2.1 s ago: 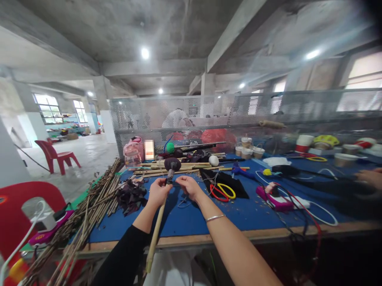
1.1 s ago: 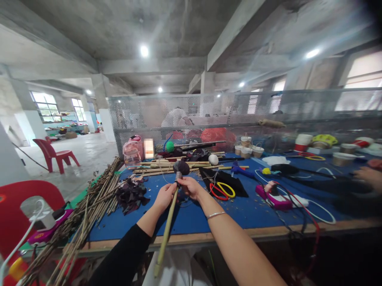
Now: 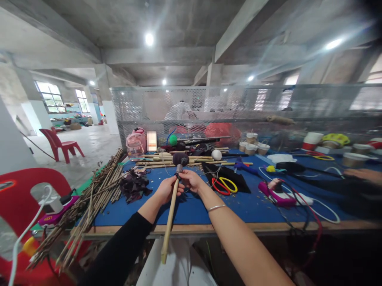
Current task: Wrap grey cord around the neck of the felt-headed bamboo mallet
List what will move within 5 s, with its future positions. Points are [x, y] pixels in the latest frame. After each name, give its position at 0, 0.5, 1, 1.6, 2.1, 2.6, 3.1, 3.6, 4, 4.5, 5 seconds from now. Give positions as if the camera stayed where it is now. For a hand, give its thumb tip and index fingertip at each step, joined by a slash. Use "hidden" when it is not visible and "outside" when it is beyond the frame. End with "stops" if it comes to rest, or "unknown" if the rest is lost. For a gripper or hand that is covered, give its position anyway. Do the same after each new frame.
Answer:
felt-headed bamboo mallet: [174, 196] [169, 195] [169, 195] [171, 197] [168, 194] [171, 197] [166, 194] [167, 194] [171, 195] [166, 195] [166, 195]
left hand: [177, 175]/[181, 180] [178, 181]/[175, 174] [180, 177]/[178, 178] [180, 182]/[177, 178] [179, 178]/[175, 176] [179, 175]/[179, 180] [176, 178]/[171, 176] [177, 174]/[176, 176] [180, 178]/[176, 177] [176, 179]/[173, 175] [177, 176]/[176, 177]

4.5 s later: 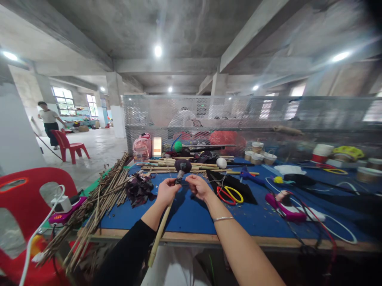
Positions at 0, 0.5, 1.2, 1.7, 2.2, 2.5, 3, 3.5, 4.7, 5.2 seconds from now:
felt-headed bamboo mallet: [171, 201] [172, 201] [173, 202] [171, 201] [175, 205] [171, 201] [171, 201] [179, 205] [170, 202] [175, 204]
left hand: [182, 185]/[178, 181] [182, 182]/[181, 183] [182, 183]/[179, 184] [180, 179]/[179, 183] [186, 185]/[181, 184] [183, 185]/[178, 183] [182, 181]/[181, 182] [183, 182]/[187, 188] [182, 182]/[180, 182] [184, 181]/[183, 184]

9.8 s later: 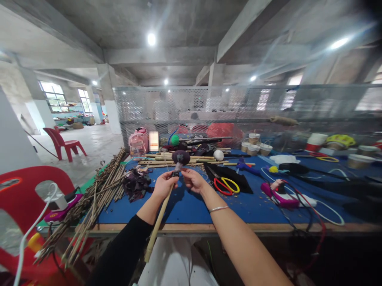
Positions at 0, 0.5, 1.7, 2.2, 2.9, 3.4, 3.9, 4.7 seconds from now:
felt-headed bamboo mallet: [168, 196] [167, 199] [151, 197] [151, 191] [150, 178] stops
grey cord: [182, 174] [180, 178] [210, 230] [181, 162] [181, 162] [181, 162] [181, 156] [184, 173]
small spool of grey cord: hidden hidden [176, 153] [176, 153] [167, 148] [168, 149] [171, 142] [164, 152]
left hand: [180, 178]/[178, 174] [176, 172]/[178, 179] [149, 169]/[153, 170] [147, 170]/[152, 170] [146, 170]/[153, 174] [148, 167]/[154, 173] stops
right hand: [181, 172]/[179, 172] [177, 177]/[175, 177] [270, 273]/[268, 284] [182, 162]/[183, 159] [172, 150]/[170, 148] [169, 151]/[170, 151] [170, 138]/[170, 139] [164, 157]/[166, 154]

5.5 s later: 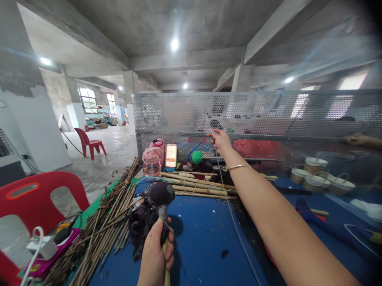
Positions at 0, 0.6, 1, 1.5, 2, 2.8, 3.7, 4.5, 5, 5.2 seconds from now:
felt-headed bamboo mallet: [164, 236] [167, 239] [186, 276] [191, 259] [192, 259] [197, 267] [203, 270] [190, 262] [205, 266] [193, 272]
grey cord: [234, 221] [242, 250] outside outside outside outside outside outside outside outside
left hand: [162, 215]/[170, 218] [167, 217]/[173, 221] [193, 238]/[194, 253] [204, 217]/[200, 222] [203, 221]/[209, 230] [213, 233]/[206, 234] [211, 233]/[220, 241] [208, 232]/[198, 227] [210, 232]/[217, 241] [215, 241]/[204, 229]
right hand: [212, 134]/[213, 131] [204, 175]/[206, 171] [200, 285]/[185, 244] [207, 224]/[209, 229] [209, 228]/[203, 219] [210, 226]/[212, 227] [219, 227]/[217, 228] [214, 227]/[215, 227] [213, 227]/[211, 226] [209, 226]/[207, 226]

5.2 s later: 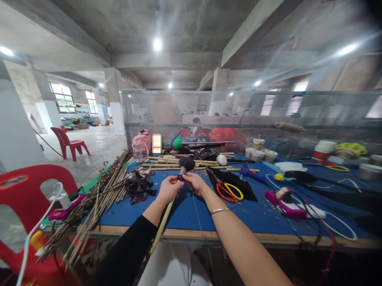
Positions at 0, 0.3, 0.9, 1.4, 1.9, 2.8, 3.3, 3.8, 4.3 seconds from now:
left hand: [185, 182]/[179, 179] [182, 178]/[180, 181] [174, 172]/[180, 182] [183, 181]/[180, 186] [183, 185]/[177, 189] [183, 182]/[179, 186] [185, 183]/[181, 183] [183, 183]/[180, 185] [184, 182]/[181, 187]

